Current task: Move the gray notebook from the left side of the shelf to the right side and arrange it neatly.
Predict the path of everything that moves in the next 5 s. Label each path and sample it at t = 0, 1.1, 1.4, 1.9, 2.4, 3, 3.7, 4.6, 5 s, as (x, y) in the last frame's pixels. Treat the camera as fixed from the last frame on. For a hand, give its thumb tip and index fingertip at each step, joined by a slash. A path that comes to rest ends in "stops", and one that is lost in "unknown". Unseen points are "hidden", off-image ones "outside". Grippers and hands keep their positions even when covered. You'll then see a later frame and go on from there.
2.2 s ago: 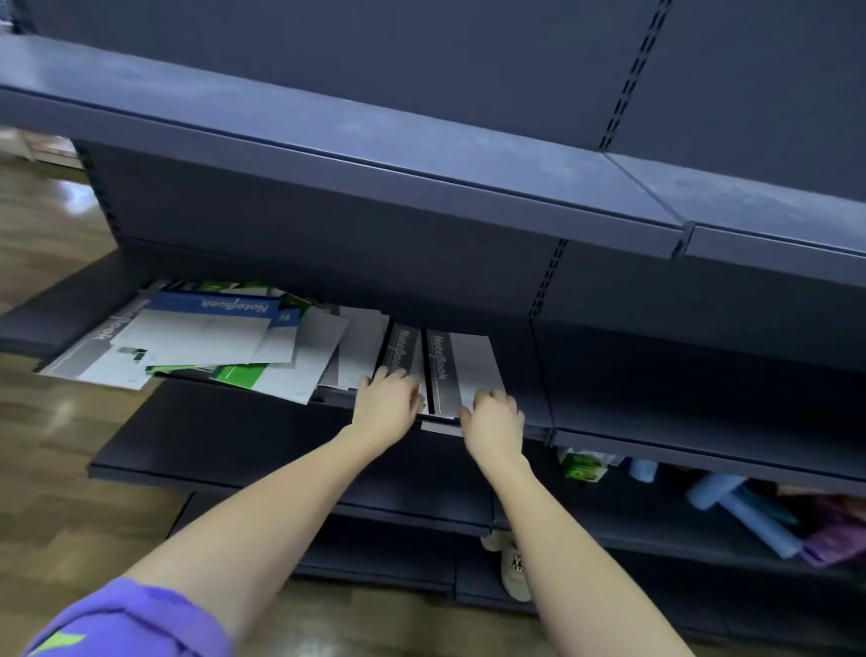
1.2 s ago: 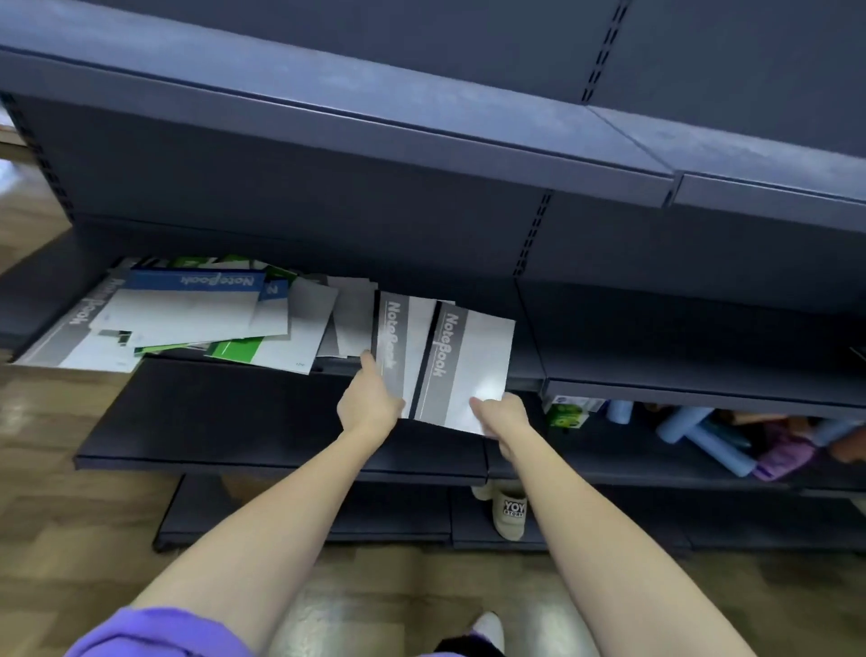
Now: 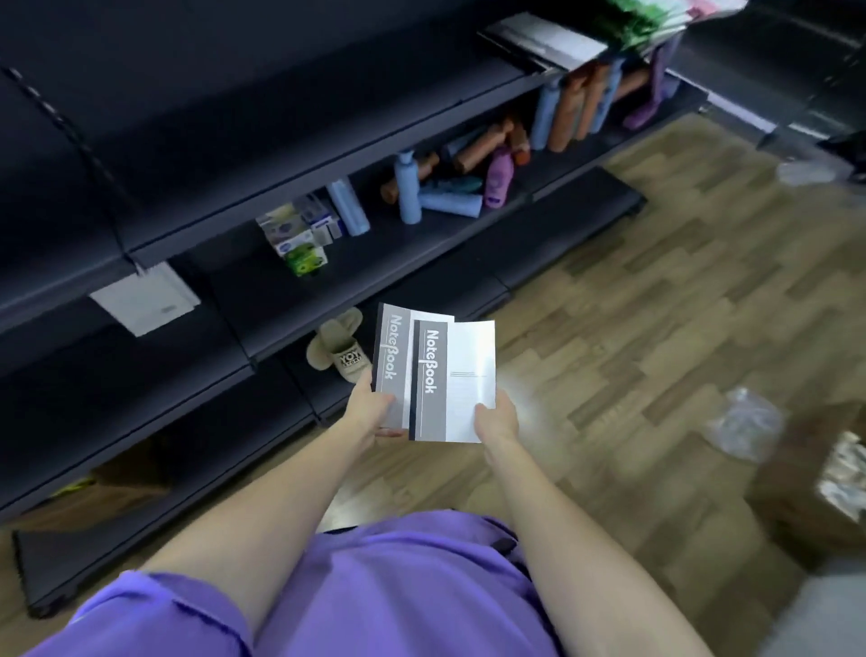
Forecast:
gray notebook: (453, 381) (621, 252) (639, 213) (670, 140) (661, 91) (594, 28) (574, 16) hidden hidden
gray notebook: (396, 363) (579, 236) (598, 201) (624, 145) (623, 78) (546, 37) (549, 44) hidden hidden
left hand: (391, 401)/(392, 367) (563, 256)/(576, 243) (587, 221)/(598, 213) (630, 163)/(607, 156) (625, 112)/(608, 88) (542, 56)/(523, 52) (545, 59)/(523, 64) (315, 225)/(285, 218) (135, 309)/(90, 303)
right hand: (486, 414)/(476, 393) (650, 276)/(638, 269) (667, 237)/(654, 233) (708, 152)/(692, 151) (691, 109)/(676, 103) (625, 31)/(614, 16) (581, 32)/(560, 32) (357, 189)/(325, 184) (215, 259)/(173, 255)

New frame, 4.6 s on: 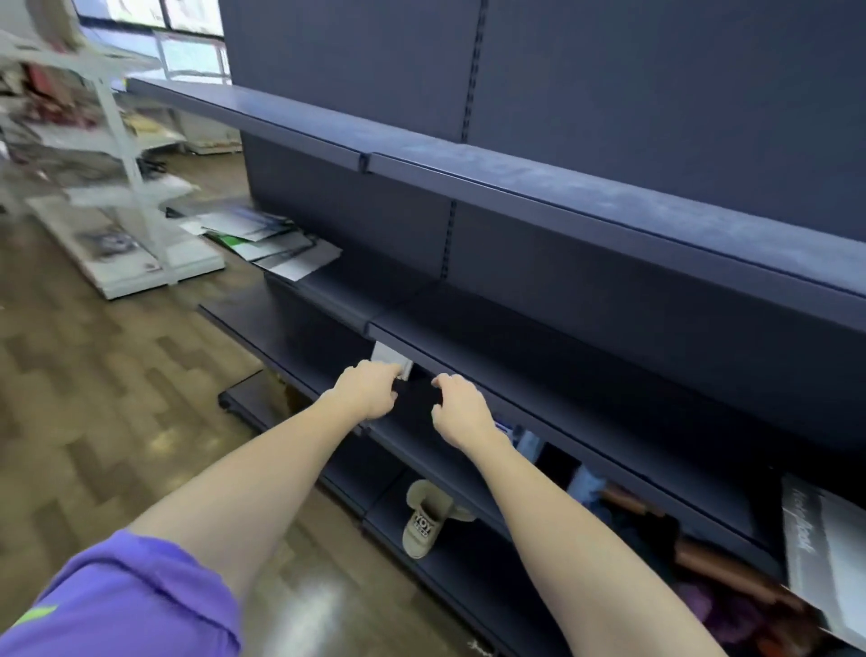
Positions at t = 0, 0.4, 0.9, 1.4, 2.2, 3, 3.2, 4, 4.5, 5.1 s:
gray notebook: (306, 260) (306, 260) (306, 260) (313, 254) (334, 281) (338, 289) (334, 295) (387, 345) (494, 474) (671, 579)
gray notebook: hidden hidden (270, 240) (279, 231) (300, 254) (298, 261) (299, 258) (331, 301) (431, 389) (597, 467)
left hand: (395, 391)/(397, 373) (302, 329)/(304, 313) (253, 265)/(258, 256) (262, 256)/(271, 250) (289, 274)/(304, 279) (289, 280)/(292, 252) (283, 275)/(284, 247) (316, 298)/(321, 300) (406, 371)/(412, 372) (564, 434)/(574, 435)
right hand: (440, 405)/(436, 384) (349, 350)/(347, 332) (294, 278)/(294, 269) (275, 274)/(302, 261) (299, 291)/(323, 284) (303, 287)/(341, 292) (307, 292)/(335, 303) (354, 360)/(368, 353) (447, 523)/(465, 509) (650, 647)/(657, 625)

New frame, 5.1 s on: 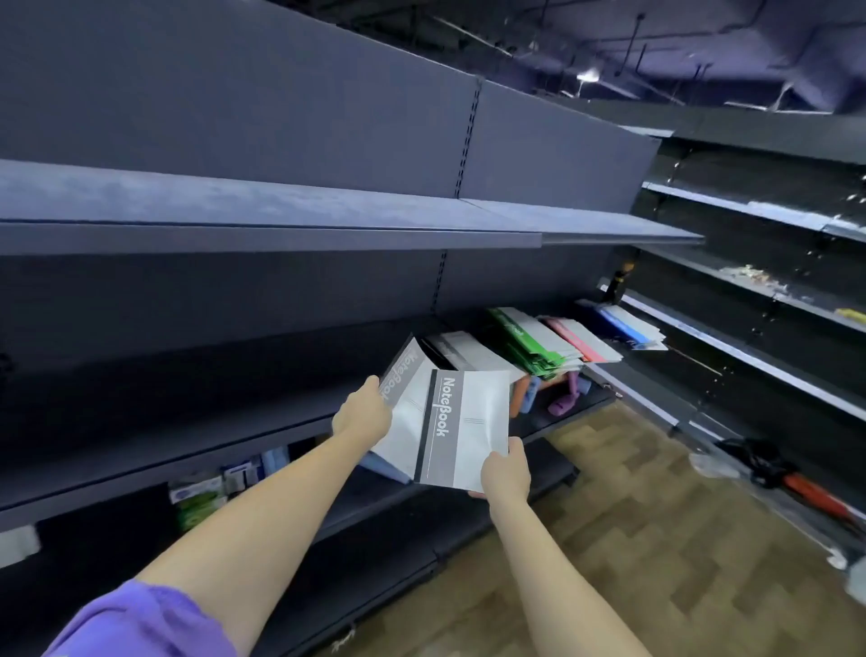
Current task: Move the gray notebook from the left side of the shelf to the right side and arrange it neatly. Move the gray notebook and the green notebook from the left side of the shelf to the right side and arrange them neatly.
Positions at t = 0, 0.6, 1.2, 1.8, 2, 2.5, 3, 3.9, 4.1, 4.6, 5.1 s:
gray notebook: (464, 428) (502, 383) (477, 366) (473, 356) stops
gray notebook: (405, 408) (452, 363) (458, 357) hidden hidden hidden hidden hidden hidden hidden hidden
left hand: (370, 408)/(376, 402) (437, 369)/(421, 358) (458, 363)/(455, 367) (441, 355)/(434, 358) (402, 367)/(392, 365) (218, 440)/(198, 434) outside outside outside outside outside
right hand: (498, 462)/(491, 450) (535, 392)/(528, 387) (516, 363)/(506, 354) (474, 355)/(466, 348) (434, 364)/(419, 353) (280, 421)/(263, 413) (42, 564)/(14, 554) outside outside outside outside

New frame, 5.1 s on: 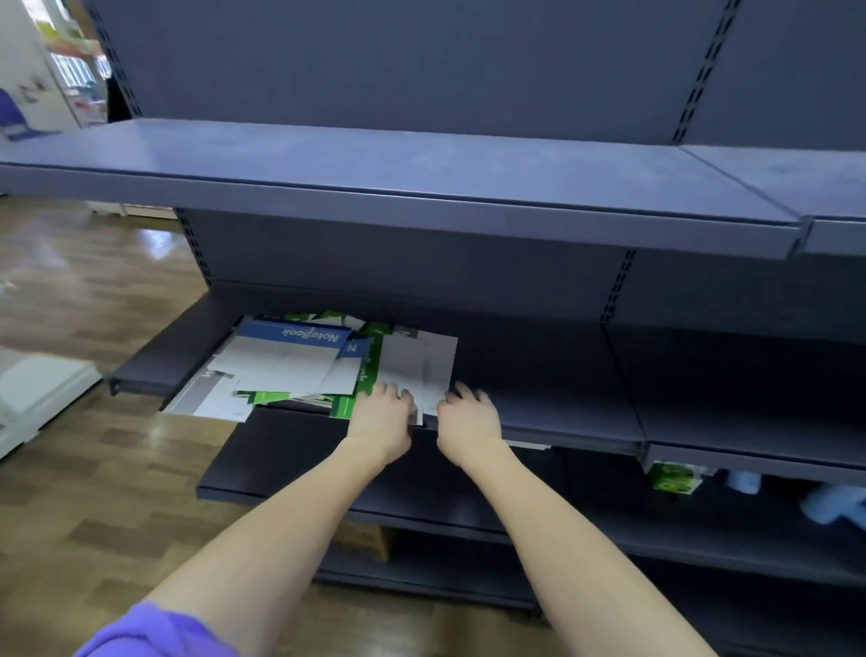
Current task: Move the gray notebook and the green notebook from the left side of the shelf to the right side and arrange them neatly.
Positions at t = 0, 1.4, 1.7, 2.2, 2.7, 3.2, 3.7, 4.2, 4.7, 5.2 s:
gray notebook: (436, 368) (544, 402) (544, 404) (524, 409) (542, 443) (750, 510) outside outside outside outside
green notebook: (388, 370) (472, 399) (481, 402) (465, 411) (465, 432) (611, 453) outside outside outside outside
left hand: (401, 426)/(405, 403) (483, 464)/(480, 425) (483, 430)/(471, 422) (445, 439)/(411, 409) (427, 453)/(410, 422) (585, 468)/(579, 459) outside outside outside outside
right hand: (447, 421)/(445, 401) (537, 437)/(567, 419) (529, 448)/(545, 427) (533, 458)/(528, 431) (560, 497)/(556, 466) (811, 601)/(807, 558) outside outside outside outside

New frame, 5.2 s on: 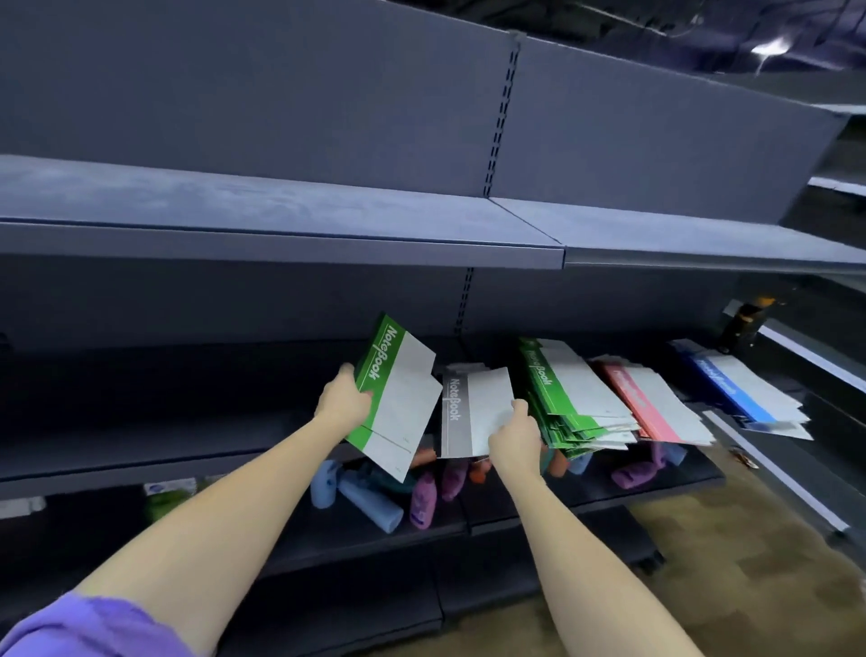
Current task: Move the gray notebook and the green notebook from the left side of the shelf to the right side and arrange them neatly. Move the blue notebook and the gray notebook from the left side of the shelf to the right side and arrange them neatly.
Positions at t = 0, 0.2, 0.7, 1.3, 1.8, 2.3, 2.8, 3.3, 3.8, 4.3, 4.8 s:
green notebook: (395, 396) (406, 392) (496, 380) (576, 395) (565, 396) (580, 394) (580, 394) hidden hidden hidden hidden
left hand: (366, 390)/(358, 382) (387, 389)/(375, 381) (499, 399)/(476, 380) (540, 397)/(548, 393) (549, 399)/(541, 383) (470, 420)/(468, 408) (122, 540)/(119, 520) outside outside outside outside
right hand: (510, 439)/(514, 407) (512, 430)/(509, 410) (542, 396)/(554, 386) (657, 404)/(644, 388) (630, 407)/(618, 391) (552, 417)/(538, 395) (229, 521)/(223, 497) outside outside outside outside

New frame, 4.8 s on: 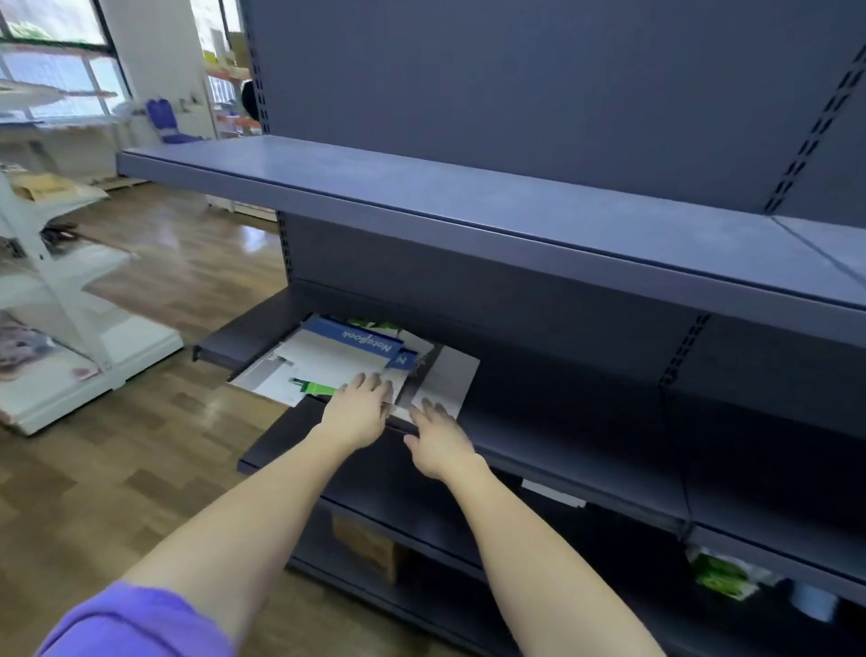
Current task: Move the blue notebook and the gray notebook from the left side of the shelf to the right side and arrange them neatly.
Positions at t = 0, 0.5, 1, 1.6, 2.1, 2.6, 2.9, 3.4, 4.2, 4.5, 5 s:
gray notebook: (441, 383) (495, 400) (519, 419) (522, 419) (525, 428) (512, 438) (511, 448) (562, 492) outside outside outside
blue notebook: (337, 355) (349, 359) (416, 389) (428, 398) (432, 398) (430, 403) (433, 420) (494, 439) outside outside outside
left hand: (387, 404)/(386, 390) (405, 419)/(406, 397) (426, 448)/(439, 452) (435, 429)/(428, 413) (414, 421)/(441, 411) (401, 422)/(406, 404) (384, 427)/(389, 416) (454, 446)/(461, 425) outside outside outside
right hand: (410, 432)/(415, 402) (471, 448)/(476, 424) (506, 476)/(500, 452) (515, 466)/(508, 456) (518, 464)/(560, 455) (497, 474)/(522, 459) (507, 494)/(514, 468) (595, 557)/(587, 519) outside outside outside

